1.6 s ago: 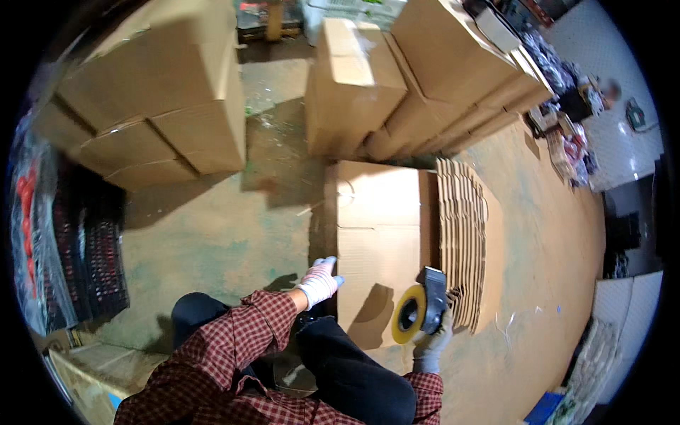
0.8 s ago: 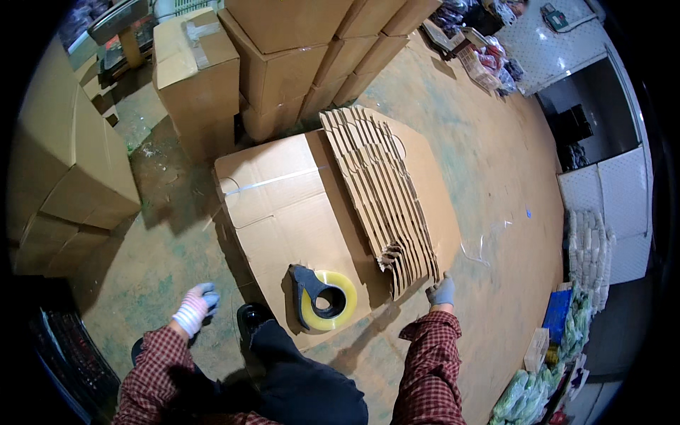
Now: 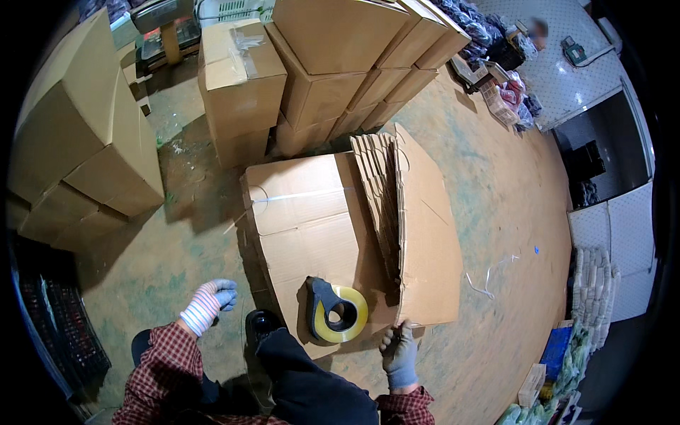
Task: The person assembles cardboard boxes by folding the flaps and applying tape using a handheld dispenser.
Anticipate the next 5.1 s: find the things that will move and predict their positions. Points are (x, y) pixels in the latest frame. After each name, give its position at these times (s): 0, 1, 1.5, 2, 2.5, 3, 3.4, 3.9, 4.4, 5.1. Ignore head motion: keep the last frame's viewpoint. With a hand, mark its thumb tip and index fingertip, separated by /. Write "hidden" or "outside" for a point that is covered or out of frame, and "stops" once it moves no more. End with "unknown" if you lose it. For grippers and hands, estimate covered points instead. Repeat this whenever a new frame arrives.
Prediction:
brown cardboard box: (425, 234) (485, 228) (382, 249) (320, 272) (306, 262) (270, 311) (157, 317) (86, 330) (83, 312) (78, 288)
flattened brown cardboard box: (430, 234) (492, 226) (397, 247) (343, 263) (359, 237) (483, 230) (414, 283) hidden hidden hidden
left hand: (232, 295)/(233, 288) (220, 301)/(223, 293) (320, 347)/(320, 307) (343, 347)/(365, 299) (330, 343)/(355, 314) (264, 366)/(266, 354) (133, 336)/(121, 327) (79, 331)/(64, 323) (79, 304)/(57, 312) (73, 275)/(64, 277)
right hand: (408, 321)/(399, 328) (516, 281)/(515, 275) (489, 392)/(490, 381) (434, 387)/(446, 337) (420, 308)/(432, 280) (584, 299)/(581, 294) (514, 249)/(512, 236) (118, 348)/(126, 328) (87, 319)/(97, 307) (92, 291)/(102, 286)

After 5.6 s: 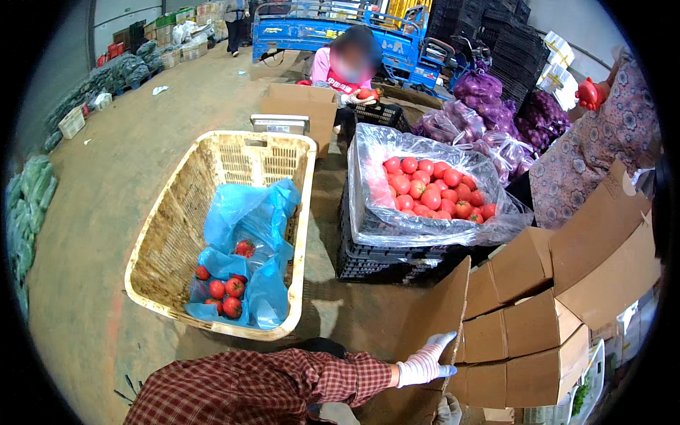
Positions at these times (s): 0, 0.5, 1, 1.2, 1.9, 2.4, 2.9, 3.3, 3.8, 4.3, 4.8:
brown cardboard box: (433, 340) (430, 351) (439, 355) (459, 350) (375, 385) (389, 385) (414, 383) (415, 406) (425, 410) (414, 405) (416, 402)
left hand: (454, 370)/(452, 333) (445, 367)/(447, 330) (409, 355)/(416, 328) (410, 352)/(413, 343) (403, 390)/(420, 393) (409, 356)/(429, 369) (396, 376)/(398, 378) (403, 368)/(416, 371) (366, 376)/(370, 379) (380, 378)/(381, 375) (343, 388)/(380, 383)
right hand: (445, 400)/(440, 394) (443, 399)/(447, 393) (446, 398)/(458, 389) (458, 408)/(476, 400) outside outside outside outside outside outside outside

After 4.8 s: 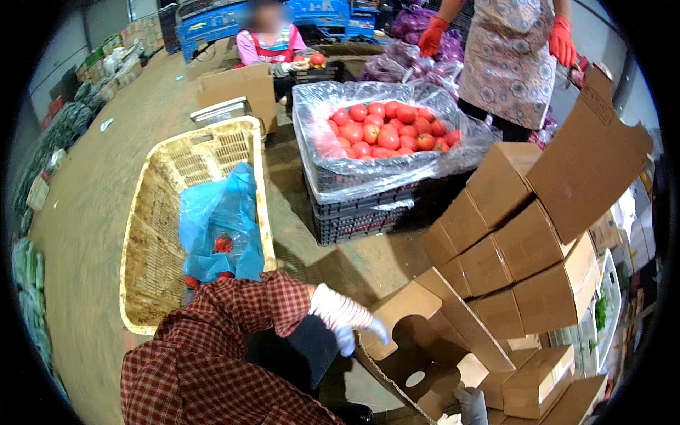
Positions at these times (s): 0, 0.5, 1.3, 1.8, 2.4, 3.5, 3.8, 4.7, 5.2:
tape dispenser with yellowish tape roll: hidden hidden hidden hidden hidden outside outside outside (496, 397)
brown cardboard box: (430, 351) (432, 340) (434, 346) (427, 347) (417, 344) (418, 354) (418, 355) (418, 353) (424, 350)
left hand: (348, 356)/(386, 341) (394, 349)/(385, 329) (390, 324)/(387, 304) (397, 391)/(418, 359) (400, 384)/(414, 368) (420, 347)/(441, 325) (413, 353)/(440, 330) (412, 347)/(436, 325) (419, 349)/(441, 329)
right hand: (454, 394)/(453, 394) (485, 393)/(463, 395) (451, 394)/(470, 395) (478, 372)/(502, 364) (429, 385)/(455, 363) (472, 378)/(490, 368) (463, 422)/(463, 416) outside (506, 424)/(503, 414)

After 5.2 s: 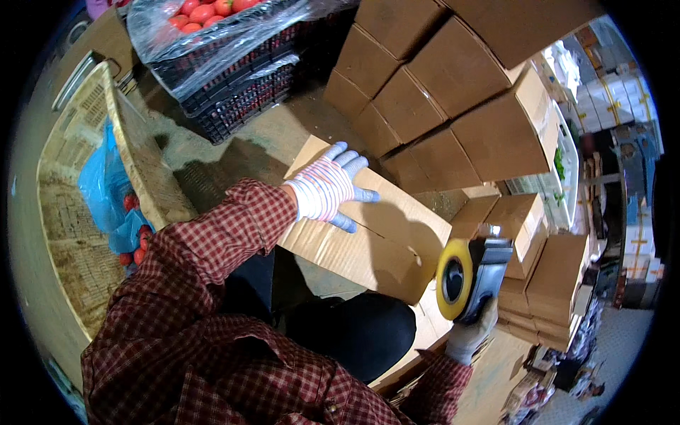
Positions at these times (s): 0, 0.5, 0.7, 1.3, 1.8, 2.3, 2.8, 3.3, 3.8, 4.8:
tape dispenser with yellowish tape roll: (470, 278) (405, 246) (402, 246) (397, 252) (389, 243) (380, 240) (387, 234) (419, 245) (484, 286) (413, 284)
brown cardboard box: (363, 223) (358, 221) (345, 218) (345, 218) (345, 218) (339, 214) (338, 215) (352, 221) (369, 228) (325, 221)
left hand: (354, 225)/(374, 193) (354, 220)/(375, 194) (370, 186)/(368, 182) (372, 204)/(375, 204) (278, 149)/(269, 154) (287, 174)/(283, 175) (302, 144)/(305, 136) (368, 176)/(361, 174) (366, 177)/(365, 171) (381, 205)/(377, 184)
right hand: (491, 303)/(483, 287) (462, 235)/(446, 241) (455, 237)/(439, 235) (450, 231)/(442, 225) (440, 232)/(426, 230) (431, 230)/(419, 232) (433, 223)/(425, 229) (466, 240)/(451, 243) (504, 291)/(501, 288) (433, 285)/(427, 286)

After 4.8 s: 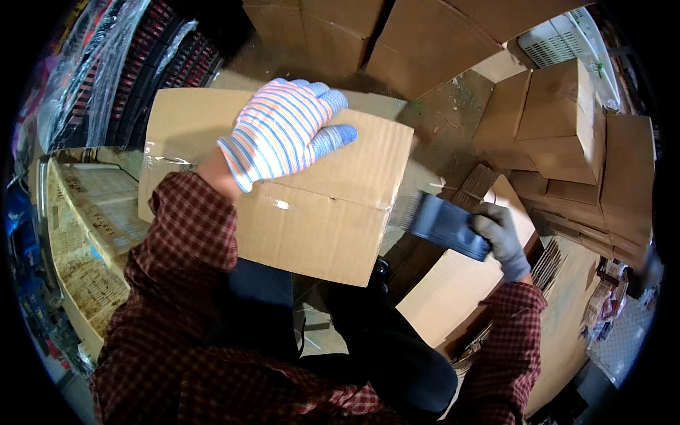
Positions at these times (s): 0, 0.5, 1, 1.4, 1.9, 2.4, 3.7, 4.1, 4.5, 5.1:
tape dispenser with yellowish tape roll: (448, 225) (449, 227) (394, 207) (456, 253) (467, 293) stops
brown cardboard box: (276, 189) (279, 183) (305, 180) (278, 168) (256, 155) (236, 168) hidden hidden hidden hidden
left hand: (345, 132)/(332, 105) (335, 133)/(336, 102) (373, 195)/(390, 147) (384, 267)/(393, 221) (184, 148)/(167, 101) (150, 111)/(147, 102) (297, 186)/(321, 187) (262, 179)/(282, 179) (293, 197)/(306, 199) (407, 281)/(406, 283)
right hand: (477, 222)/(471, 220) (468, 218)/(471, 222) (404, 190)/(415, 190) (474, 270)/(463, 276) (420, 225)/(442, 195) (346, 176)/(348, 165) unknown

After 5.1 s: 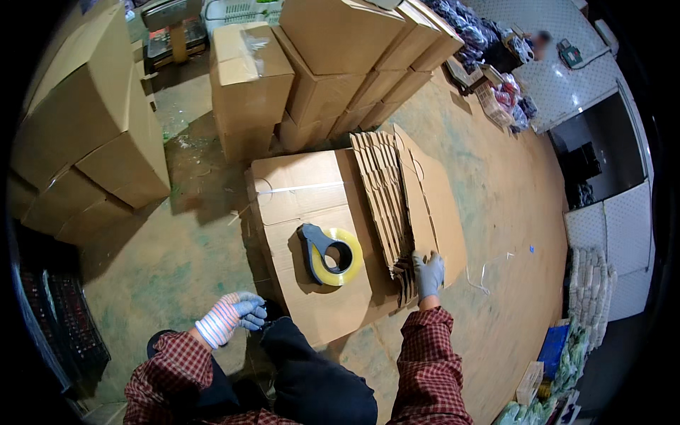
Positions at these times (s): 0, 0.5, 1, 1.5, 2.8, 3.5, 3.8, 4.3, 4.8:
flattened brown cardboard box: (438, 210) (439, 217) (440, 208) (390, 215) (171, 309) (198, 302) (203, 306) (200, 309) (187, 296)
left hand: (252, 301)/(259, 302) (220, 292)/(223, 292) (208, 278)/(210, 278) (306, 267)/(302, 259) (159, 341)/(150, 328) (177, 318)/(171, 264) (179, 315)/(170, 260) (178, 324)/(158, 256) (168, 303)/(159, 267)
right hand: (415, 255)/(433, 252) (451, 283)/(444, 285) (465, 274)/(458, 275) (346, 330)/(355, 329) (150, 290)/(161, 251) (161, 276)/(184, 240) (164, 274)/(185, 244) (164, 274)/(188, 249) (194, 258)/(204, 241)

